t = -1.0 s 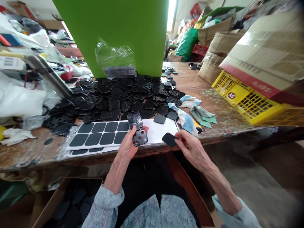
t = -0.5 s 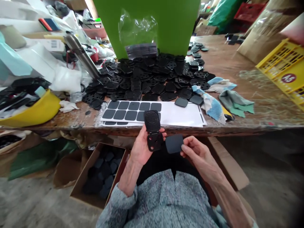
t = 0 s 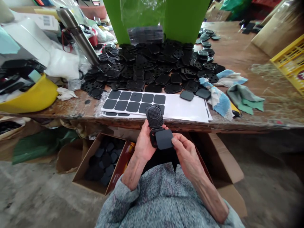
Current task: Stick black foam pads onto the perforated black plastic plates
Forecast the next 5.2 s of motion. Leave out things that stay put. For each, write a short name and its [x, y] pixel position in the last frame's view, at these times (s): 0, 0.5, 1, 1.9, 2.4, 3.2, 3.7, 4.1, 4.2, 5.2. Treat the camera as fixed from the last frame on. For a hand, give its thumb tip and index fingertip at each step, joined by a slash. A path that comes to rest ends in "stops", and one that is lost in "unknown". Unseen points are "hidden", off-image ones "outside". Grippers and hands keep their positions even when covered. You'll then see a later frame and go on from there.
hinged black perforated plastic plate: [156, 125] [157, 126] [158, 127] [157, 127] [156, 127] [156, 128] [157, 126] [161, 100] [161, 96] [163, 96]
black foam pad: [164, 139] [161, 139] [161, 139] [159, 139] [158, 139] [159, 140] [160, 138] [162, 112] [162, 106] hidden
black plastic plate with foam pad: [187, 95] [187, 95] [187, 95] [187, 95] [187, 95] [187, 95] [187, 95] [187, 95] [186, 94] [164, 107]
left hand: [149, 120]/[162, 122] [149, 121]/[162, 122] [150, 121]/[162, 122] [150, 121]/[162, 123] [149, 122]/[161, 123] [149, 122]/[161, 124] [150, 123]/[162, 124] [160, 99]/[165, 98] [160, 93]/[167, 93] [167, 95]/[168, 93]
right hand: [174, 139]/[172, 142] [171, 139]/[169, 142] [171, 138]/[169, 142] [169, 138]/[168, 142] [168, 138]/[167, 142] [167, 139]/[167, 144] [165, 140]/[168, 138] [191, 103]/[191, 101] [189, 99]/[191, 95] [175, 109]/[173, 102]

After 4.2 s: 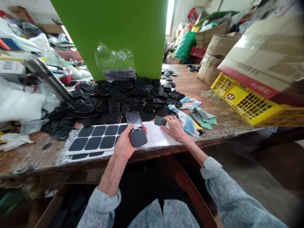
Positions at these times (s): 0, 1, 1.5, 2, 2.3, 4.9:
hinged black perforated plastic plate: [136, 128] [138, 128] [92, 205] [85, 201] [112, 167] hidden
black plastic plate with foam pad: [161, 120] [141, 138] [100, 217] [88, 216] [114, 181] hidden
left hand: [135, 126]/[141, 125] [142, 127]/[143, 124] [97, 196]/[97, 194] [90, 199]/[89, 192] [117, 161]/[117, 158] unknown
right hand: [163, 125]/[164, 121] [150, 140]/[147, 133] [104, 203]/[100, 201] [148, 135]/[145, 132] [168, 118]/[169, 117] [188, 132]/[184, 128]

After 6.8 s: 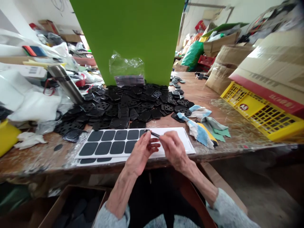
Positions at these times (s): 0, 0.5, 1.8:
hinged black perforated plastic plate: [154, 134] [160, 156] [164, 180]
left hand: [150, 136]/[152, 133] [156, 155]/[157, 149] [154, 180]/[160, 189]
right hand: [166, 139]/[160, 136] [167, 164]/[163, 160] [187, 167]/[178, 170]

